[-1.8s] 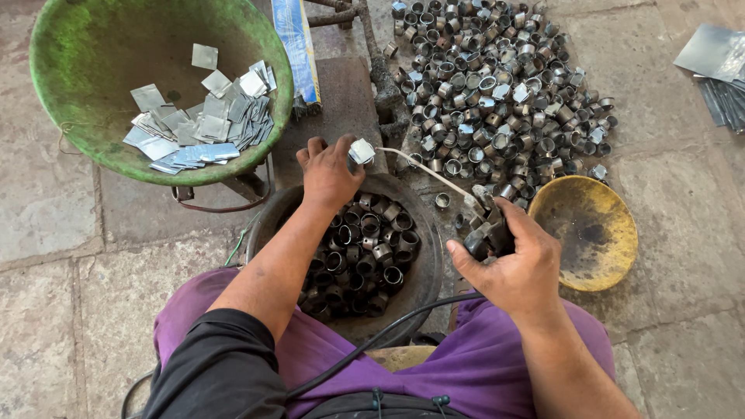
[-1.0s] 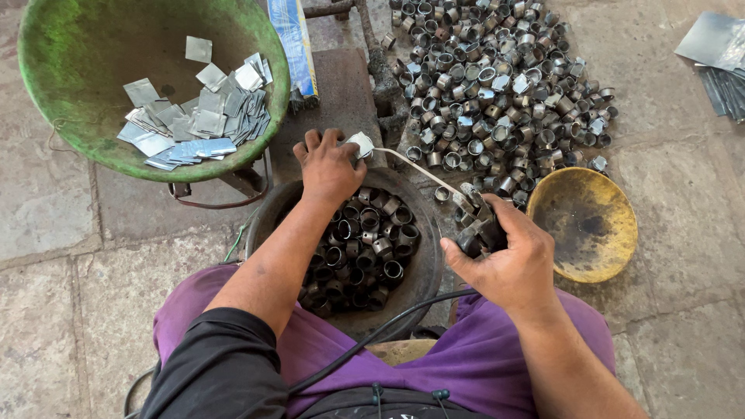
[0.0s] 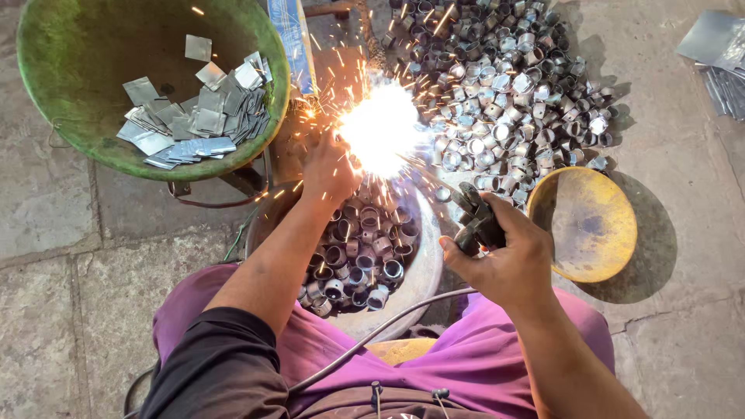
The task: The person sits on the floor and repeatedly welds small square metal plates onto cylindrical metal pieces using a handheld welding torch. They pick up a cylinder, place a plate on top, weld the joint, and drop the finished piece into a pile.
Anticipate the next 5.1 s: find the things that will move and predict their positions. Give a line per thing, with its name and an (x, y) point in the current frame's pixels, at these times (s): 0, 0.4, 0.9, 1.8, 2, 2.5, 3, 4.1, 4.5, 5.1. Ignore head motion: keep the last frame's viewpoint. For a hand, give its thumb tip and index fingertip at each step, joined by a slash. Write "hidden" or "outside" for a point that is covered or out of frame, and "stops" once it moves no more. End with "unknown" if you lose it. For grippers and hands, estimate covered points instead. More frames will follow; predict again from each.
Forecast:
welding electrode holder with rod: (478, 222) (499, 217) (453, 230) (546, 192) (576, 187) (565, 187) (601, 186) (588, 188) (585, 191) (574, 189)
metal cylinder with square plate: (360, 147) (357, 147) (362, 147) (362, 147) (362, 147) (381, 151) hidden hidden hidden hidden
left hand: (358, 164)/(351, 147) (355, 152)/(347, 131) (316, 113)/(308, 92) (321, 108)/(312, 78) (355, 149)/(358, 99) (377, 170)/(396, 123) (413, 215)/(416, 187) (376, 163)/(367, 128) (360, 158)/(351, 122) (210, 146)/(229, 115)
right hand: (445, 239)/(475, 198) (458, 230)/(495, 188) (425, 246)/(458, 202) (505, 204)/(532, 177) (587, 163)/(584, 153) (598, 159)/(577, 167) (647, 166)/(616, 172) (626, 163)/(607, 169) (620, 163)/(601, 171) (606, 162)/(592, 171)

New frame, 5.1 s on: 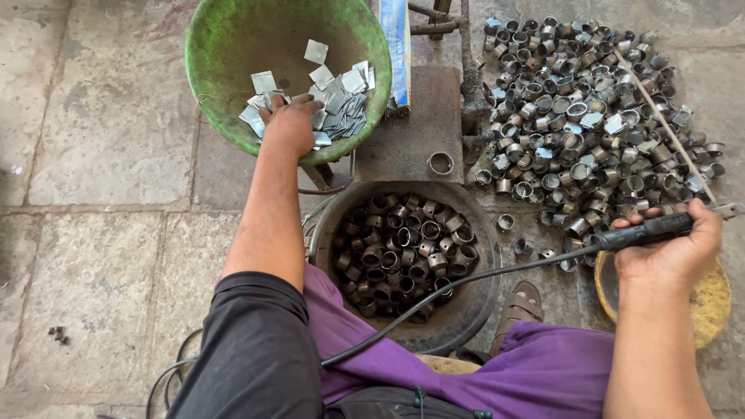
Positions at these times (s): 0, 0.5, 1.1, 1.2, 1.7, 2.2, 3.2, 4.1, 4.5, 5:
welding electrode holder with rod: (654, 229) (658, 234) (643, 231) (642, 230) (639, 233) (641, 226) (574, 239) (560, 238) (565, 238) (546, 236)
small square metal plate: hidden (310, 109) (375, 104) (424, 130) (443, 155) (442, 154) (446, 154) hidden hidden (444, 151)
left hand: (299, 129)/(320, 105) (312, 122)/(304, 89) (369, 112)/(361, 79) (412, 144)/(415, 114) (432, 172)/(431, 141) (433, 172)/(428, 131) (435, 169)/(432, 161) (428, 169)/(427, 157) (428, 169)/(431, 148) (414, 112)/(409, 87)
right hand: (699, 206)/(679, 213) (701, 209)/(680, 214) (686, 206)/(667, 208) (680, 204)/(664, 207) (667, 208)/(664, 204) (631, 214)/(661, 196) (537, 253)/(582, 215) (525, 254)/(566, 216) (529, 254)/(565, 215) (510, 248)/(550, 207)

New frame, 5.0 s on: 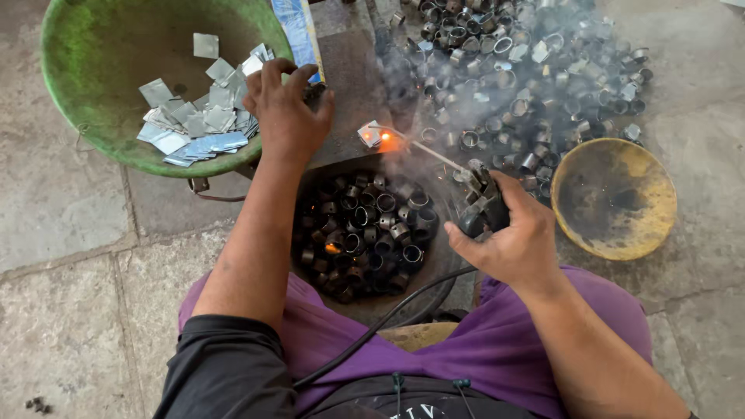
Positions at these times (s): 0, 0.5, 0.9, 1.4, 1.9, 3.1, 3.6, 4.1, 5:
welding electrode holder with rod: (483, 204) (469, 203) (468, 202) (559, 170) (605, 163) (631, 166) (621, 165) (558, 157) (547, 168)
short metal cylinder: hidden hidden hidden hidden hidden (411, 198) (418, 194) (360, 145) (364, 138)
left hand: (328, 97)/(314, 72) (329, 96)/(315, 72) (329, 97)/(315, 73) (335, 105)/(331, 69) (381, 152)/(387, 107) (411, 209)/(402, 193) (420, 210)/(420, 193) (357, 161)/(365, 150) (209, 137)/(195, 121)
right hand: (451, 224)/(481, 172) (438, 229)/(468, 174) (435, 230)/(466, 177) (523, 174)/(556, 143) (659, 135)/(618, 137) (688, 143)/(640, 146) (669, 137)/(633, 144) (573, 130)/(570, 135) (552, 143)/(558, 140)

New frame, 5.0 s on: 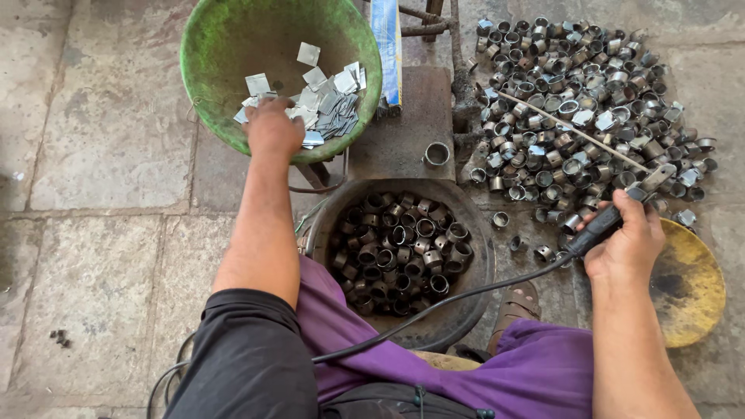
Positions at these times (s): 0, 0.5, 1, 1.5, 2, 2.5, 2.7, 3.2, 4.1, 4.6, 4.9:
welding electrode holder with rod: (610, 216) (603, 218) (609, 221) (610, 215) (604, 217) (582, 223) (576, 223) (570, 227) (565, 226) stops
small square metal plate: hidden hidden (360, 110) (439, 151) stops
left hand: (300, 122)/(291, 105) (308, 127)/(300, 117) (358, 118)/(352, 106) (433, 164)/(432, 139) (429, 166)/(425, 125) (431, 163)/(428, 129) (432, 164)/(427, 152) (431, 163)/(427, 153) (430, 165)/(427, 152) (427, 162)/(424, 148) (424, 158)/(423, 142)
right hand: (620, 194)/(626, 194) (610, 197)/(614, 195) (612, 205)/(616, 204) (586, 214)/(614, 200) (575, 218)/(613, 196) (547, 227)/(590, 198) (536, 233)/(594, 201) (533, 235)/(586, 201) (528, 240)/(574, 204) stops

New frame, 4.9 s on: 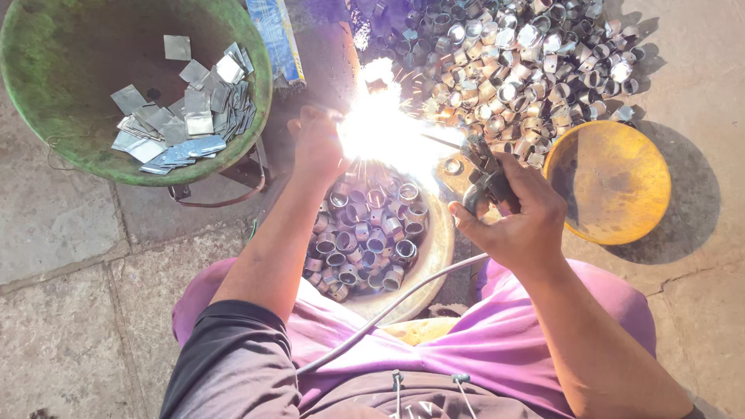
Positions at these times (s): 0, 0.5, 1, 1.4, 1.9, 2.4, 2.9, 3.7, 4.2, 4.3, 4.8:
welding electrode holder with rod: (489, 180) (498, 181) (466, 186) (456, 183) (453, 184) (490, 178) (485, 173) (560, 163) (567, 151) (570, 153) (623, 151)
left hand: (349, 137)/(342, 120) (357, 141)/(348, 121) (314, 97)/(302, 79) (314, 98)/(303, 82) (311, 99)/(301, 80) (313, 93)/(295, 69) (312, 96)/(299, 72) (356, 144)/(351, 87) (367, 143)/(377, 95) (366, 144)/(375, 92) (426, 173)/(430, 131)
right hand: (457, 202)/(492, 154) (462, 196)/(503, 149) (437, 209)/(471, 156) (430, 206)/(458, 156) (426, 207)/(455, 159) (458, 197)/(495, 148) (454, 195)/(490, 147) (546, 139)/(569, 126) (566, 132)/(570, 132) (574, 129)/(574, 130) (674, 115)/(646, 131)

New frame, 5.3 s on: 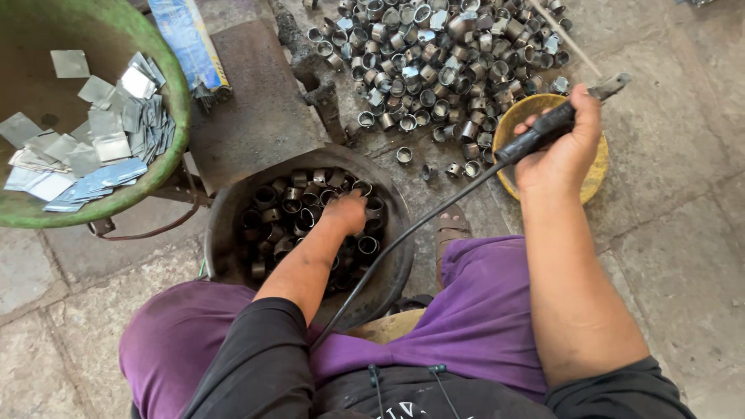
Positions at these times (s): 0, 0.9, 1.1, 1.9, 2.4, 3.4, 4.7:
welding electrode holder with rod: (549, 126) (523, 126) (523, 124) (514, 126) (515, 129) (515, 127) (493, 132)
left hand: (365, 217)/(364, 206) (318, 153)/(317, 132) (318, 156)/(315, 134) (176, 148)/(147, 119) (192, 153)/(177, 108) (135, 132)/(116, 111) (274, 137)/(252, 107)
right hand: (586, 90)/(570, 105) (545, 85)/(541, 91) (542, 86)/(539, 95) (531, 88)/(528, 93) (535, 90)/(532, 96) (534, 89)/(529, 99) (483, 119)/(500, 109)

